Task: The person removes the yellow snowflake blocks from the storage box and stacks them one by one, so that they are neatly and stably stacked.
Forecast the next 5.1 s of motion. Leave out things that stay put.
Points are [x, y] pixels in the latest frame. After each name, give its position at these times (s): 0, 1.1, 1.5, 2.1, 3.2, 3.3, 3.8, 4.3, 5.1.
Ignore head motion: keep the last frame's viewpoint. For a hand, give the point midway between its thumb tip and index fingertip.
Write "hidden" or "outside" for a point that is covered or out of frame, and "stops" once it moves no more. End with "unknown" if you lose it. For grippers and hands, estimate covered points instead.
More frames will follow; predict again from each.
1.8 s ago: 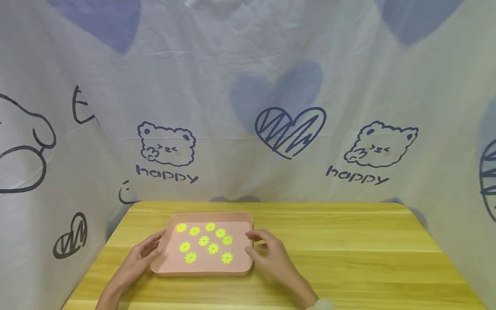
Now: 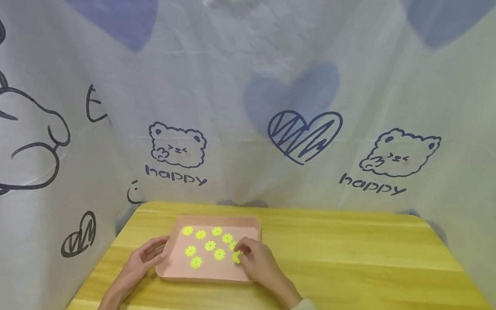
yellow snowflake block: [237, 257] [278, 249] [283, 248] [286, 249] [283, 252] stops
right hand: [237, 248] [275, 240] [281, 239] [280, 244] [278, 248] [278, 247] [275, 234] [250, 234] [233, 240]

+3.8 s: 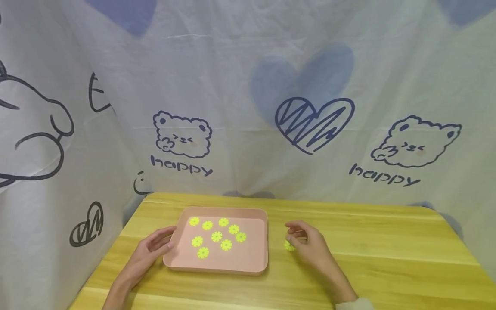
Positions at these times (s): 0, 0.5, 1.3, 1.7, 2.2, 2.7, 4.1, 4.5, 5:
yellow snowflake block: [240, 237] [240, 237] [240, 237] [242, 238] [246, 232] [269, 223] [298, 232] [296, 236] [292, 241]
right hand: [282, 226] [256, 226] [239, 232] [240, 233] [246, 225] [267, 216] [293, 228] [291, 232] [287, 237]

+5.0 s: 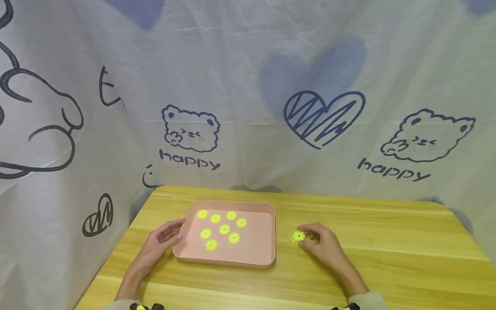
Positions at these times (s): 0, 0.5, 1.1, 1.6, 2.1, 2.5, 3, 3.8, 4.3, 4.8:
right hand: [294, 231] [292, 233] [293, 233] [293, 233] [293, 233] [293, 233] [293, 224] [251, 216] [243, 217] [240, 221]

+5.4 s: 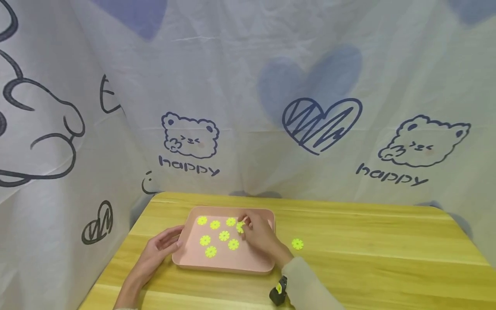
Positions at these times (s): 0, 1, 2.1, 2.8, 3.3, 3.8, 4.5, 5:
yellow snowflake block: [240, 227] [261, 226] [287, 233] [298, 234] [300, 237] [299, 242] stops
right hand: [240, 220] [258, 219] [282, 230] [293, 231] [294, 234] [294, 237] stops

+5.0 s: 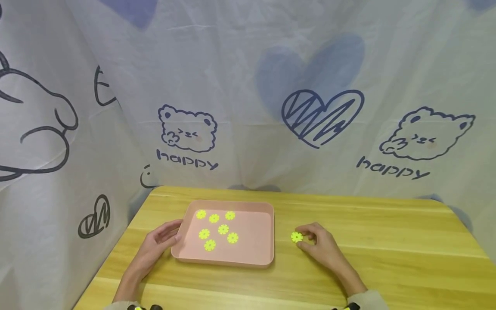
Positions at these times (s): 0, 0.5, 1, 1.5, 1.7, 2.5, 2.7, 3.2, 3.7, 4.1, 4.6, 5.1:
yellow snowflake block: [233, 238] [233, 238] [233, 238] [233, 238] [233, 238] [233, 238] [233, 238] [233, 241] [237, 235] [240, 236] [250, 233] [263, 234]
right hand: [292, 233] [292, 233] [293, 231] [288, 221] [277, 221] [235, 227] [235, 229] [232, 236] [236, 229] [237, 232] [247, 231] [260, 231]

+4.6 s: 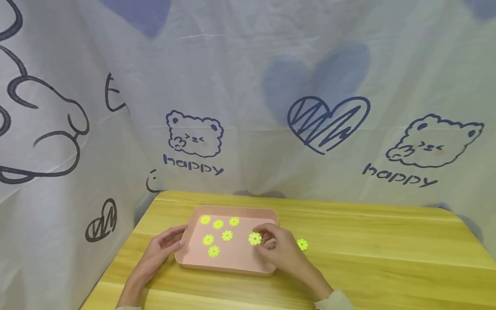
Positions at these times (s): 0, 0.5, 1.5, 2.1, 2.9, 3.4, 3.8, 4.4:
yellow snowflake block: [255, 239] [268, 239] [295, 238] [303, 240] stops
right hand: [252, 236] [265, 237] [290, 234] [298, 236] stops

